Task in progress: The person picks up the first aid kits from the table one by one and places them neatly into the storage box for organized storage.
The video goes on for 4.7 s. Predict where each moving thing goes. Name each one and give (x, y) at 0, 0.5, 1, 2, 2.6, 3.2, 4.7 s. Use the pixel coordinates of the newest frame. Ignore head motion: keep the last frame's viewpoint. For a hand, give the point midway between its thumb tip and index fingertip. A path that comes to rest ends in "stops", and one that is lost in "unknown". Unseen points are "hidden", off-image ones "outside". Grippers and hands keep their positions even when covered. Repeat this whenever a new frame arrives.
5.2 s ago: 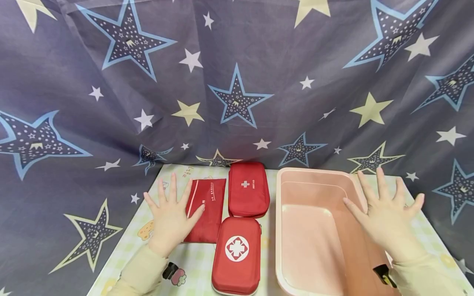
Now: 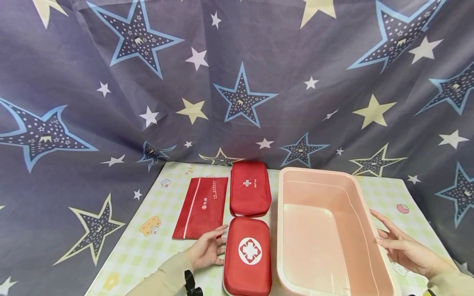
red hard first aid case with round white emblem: (248, 256) (248, 255) (248, 255) (239, 246) (235, 239) (231, 229) (230, 206)
left hand: (220, 227) (228, 234) (227, 234) (217, 227) (211, 221) (205, 212) (199, 192)

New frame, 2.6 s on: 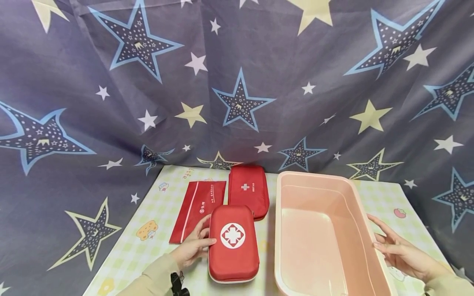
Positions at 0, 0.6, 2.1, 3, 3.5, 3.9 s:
red hard first aid case with round white emblem: (233, 243) (229, 233) (228, 210) (264, 199) (300, 193) (319, 189)
left hand: (209, 225) (203, 216) (197, 195) (230, 180) (264, 172) (281, 170)

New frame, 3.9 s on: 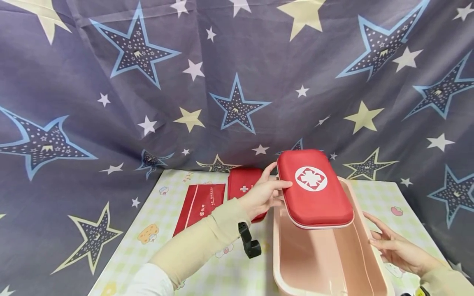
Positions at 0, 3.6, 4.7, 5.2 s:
red hard first aid case with round white emblem: (314, 187) (324, 233) (322, 235) (319, 237)
left hand: (277, 171) (305, 212) (304, 217) (308, 217)

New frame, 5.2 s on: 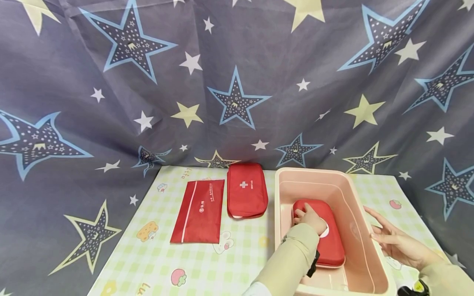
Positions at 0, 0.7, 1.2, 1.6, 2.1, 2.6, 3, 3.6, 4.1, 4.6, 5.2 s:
left hand: (308, 213) (319, 213) (326, 205) (319, 214) (302, 225) (280, 226) (259, 221) (247, 219) (232, 217) (211, 211) (185, 202)

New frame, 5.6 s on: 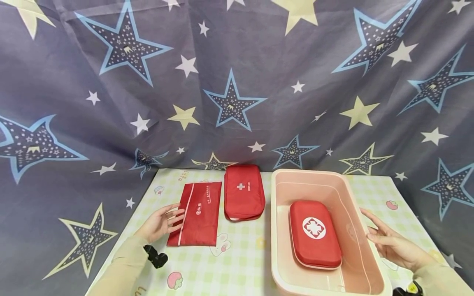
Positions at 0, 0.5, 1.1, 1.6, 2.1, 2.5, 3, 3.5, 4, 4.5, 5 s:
left hand: (172, 203) (172, 201) (169, 204) (167, 207) (166, 206) (167, 207) (172, 208) (178, 212) (178, 207) (184, 207) (185, 209)

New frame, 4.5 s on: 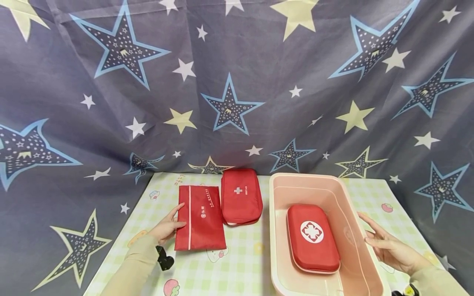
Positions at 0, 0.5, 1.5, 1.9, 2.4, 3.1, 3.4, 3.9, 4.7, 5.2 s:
flat red pouch with white stripe: (200, 218) (200, 218) (196, 215) (195, 213) (192, 211) (190, 208) (191, 205) (193, 202) (203, 198) (212, 194)
left hand: (180, 211) (182, 214) (175, 212) (173, 209) (170, 207) (166, 204) (166, 202) (168, 199) (178, 195) (188, 190)

